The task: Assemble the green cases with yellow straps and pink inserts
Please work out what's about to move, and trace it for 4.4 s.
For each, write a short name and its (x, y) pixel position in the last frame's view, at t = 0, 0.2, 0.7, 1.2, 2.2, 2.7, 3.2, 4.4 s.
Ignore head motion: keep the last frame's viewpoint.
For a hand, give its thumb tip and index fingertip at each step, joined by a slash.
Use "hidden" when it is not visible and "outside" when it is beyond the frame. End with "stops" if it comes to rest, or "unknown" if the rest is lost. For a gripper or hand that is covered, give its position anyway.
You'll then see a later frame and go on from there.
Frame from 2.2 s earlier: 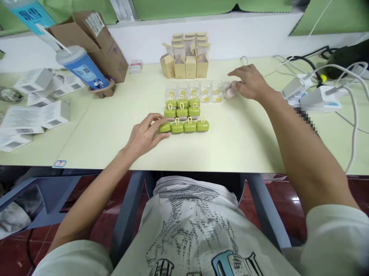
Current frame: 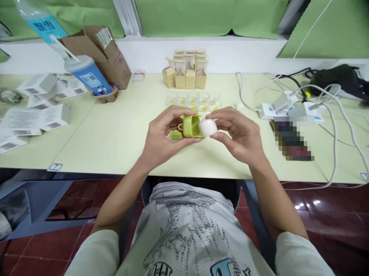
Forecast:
green case with yellow strap: (191, 126) (193, 128) (193, 128) (193, 129) (190, 128) (194, 130) (199, 128) (205, 114)
whitish rounded insert: (208, 127) (206, 127) (206, 127) (203, 127) (198, 129) (201, 132) (199, 127) (207, 118)
left hand: (206, 143)/(197, 116) (206, 143)/(198, 118) (208, 143)/(200, 119) (208, 146)/(198, 118) (210, 145)/(208, 122) (210, 142)/(212, 127) (206, 142)/(206, 118) (168, 111)/(166, 110)
right hand: (209, 138)/(206, 120) (208, 137)/(205, 119) (207, 134)/(203, 120) (204, 133)/(202, 119) (201, 141)/(209, 129) (207, 140)/(205, 130) (205, 141)/(205, 121) (206, 118)/(203, 106)

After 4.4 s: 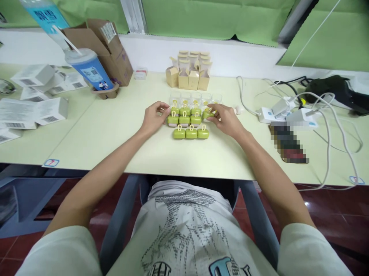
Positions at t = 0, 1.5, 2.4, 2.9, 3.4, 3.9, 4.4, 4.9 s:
green case with yellow strap: (179, 133) (179, 133) (179, 133) (181, 132) (178, 130) (189, 115) (196, 126) (198, 126)
pink rounded insert: hidden (232, 120) (232, 120) (232, 119) (224, 121) (212, 116) (210, 126) (211, 124)
left hand: (171, 110)/(169, 109) (169, 109)/(168, 110) (168, 108)/(168, 111) (176, 143)/(187, 133) (184, 139)/(182, 126) (201, 124)/(196, 102) (212, 139)/(204, 116) (218, 142)/(205, 118)
right hand: (209, 118)/(205, 107) (219, 98)/(215, 91) (228, 89)/(219, 85) (230, 127)/(227, 119) (224, 129)/(227, 116) (210, 128)/(214, 112) (216, 132)/(210, 121) (220, 128)/(211, 118)

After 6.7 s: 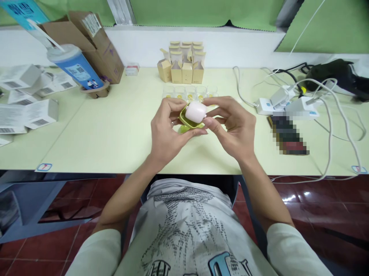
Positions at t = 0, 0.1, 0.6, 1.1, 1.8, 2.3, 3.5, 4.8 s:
green case with yellow strap: (189, 120) (187, 120) (199, 123) (199, 128) (201, 128) (212, 114) (203, 115) (201, 117)
pink rounded insert: (195, 112) (191, 112) (201, 117) (199, 124) (198, 125) (202, 114) (202, 120) (200, 121)
left hand: (208, 136)/(188, 103) (210, 132)/(187, 101) (209, 132)/(206, 108) (203, 134)/(210, 117) (202, 138)/(213, 115) (204, 134)/(205, 99) (167, 119)/(163, 110) (177, 137)/(191, 131)
right hand: (202, 123)/(200, 103) (196, 127)/(193, 105) (208, 124)/(199, 108) (207, 125)/(195, 118) (207, 125)/(193, 121) (197, 129)/(197, 102) (207, 119)/(199, 115) (226, 106)/(229, 98)

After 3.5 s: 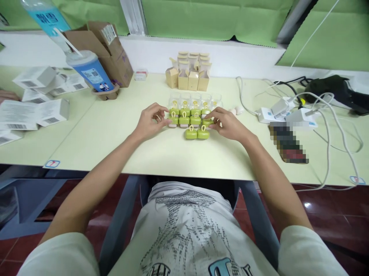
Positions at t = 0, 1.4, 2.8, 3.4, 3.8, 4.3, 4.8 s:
green case with yellow strap: (191, 134) (191, 134) (197, 129) (197, 129) (197, 125) (203, 129) (203, 128)
pink rounded insert: (233, 112) (235, 110) (211, 128) (209, 128) (206, 119) (205, 128) (204, 128)
left hand: (174, 122)/(169, 114) (182, 141)/(196, 136) (210, 144)/(213, 115) (209, 150)/(212, 116) (215, 143)/(203, 107) (214, 139)/(219, 124) (214, 140)/(218, 119)
right hand: (210, 125)/(204, 121) (229, 113)/(232, 106) (214, 134)/(209, 121) (209, 139)/(211, 123) (208, 129)/(209, 115) (208, 137)/(212, 128) (214, 138)/(215, 129)

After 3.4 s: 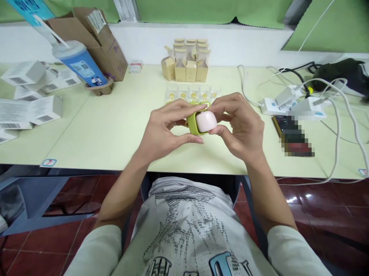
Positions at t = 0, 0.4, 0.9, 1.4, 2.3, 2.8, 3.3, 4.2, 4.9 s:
green case with yellow strap: (194, 123) (195, 119) (202, 123) (202, 122) (221, 105) (215, 106) stops
pink rounded insert: (206, 121) (203, 112) (202, 122) (202, 122) (218, 108) (214, 112) stops
left hand: (207, 146)/(210, 108) (214, 138)/(200, 98) (212, 134)/(218, 117) (212, 135)/(216, 112) (157, 84)/(153, 92) (171, 103)/(165, 104) (169, 103)/(165, 103) (162, 101)/(160, 100) (167, 102)/(164, 95)
right hand: (207, 134)/(208, 116) (205, 123)/(206, 107) (206, 131)/(211, 122) (212, 133)/(213, 123) (221, 110)/(220, 102) (218, 109)/(213, 104) (224, 103)/(218, 96) (213, 95)/(206, 91) (217, 94)/(209, 86)

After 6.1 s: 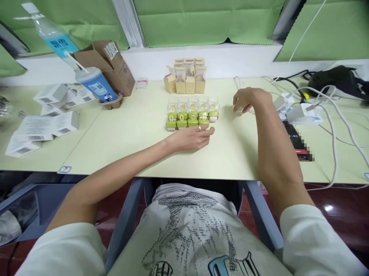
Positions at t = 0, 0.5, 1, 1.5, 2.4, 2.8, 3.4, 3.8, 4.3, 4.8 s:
green case with yellow strap: (201, 133) (195, 132) (195, 130) (192, 129) (195, 131) (197, 131) (203, 119) (212, 115) (224, 117) (216, 123)
whitish rounded insert: (238, 109) (211, 123) (206, 128) (201, 126) (196, 129) (197, 130) (195, 118) (204, 115) (219, 120) hidden
left hand: (203, 139)/(209, 143) (197, 142)/(200, 120) (202, 139)/(207, 113) (207, 140)/(200, 119) (203, 137)/(206, 125) (203, 138)/(207, 125) (197, 130)/(203, 114) (193, 127)/(189, 110) (173, 116)/(175, 116) (166, 123)/(168, 120)
right hand: (216, 102)/(217, 93) (210, 132)/(210, 115) (207, 134)/(201, 121) (202, 134)/(201, 118) (200, 137)/(206, 130) (202, 137)/(206, 132) (196, 131)/(201, 110) (204, 123)/(209, 105) (223, 123)/(219, 113) (220, 126)/(211, 119)

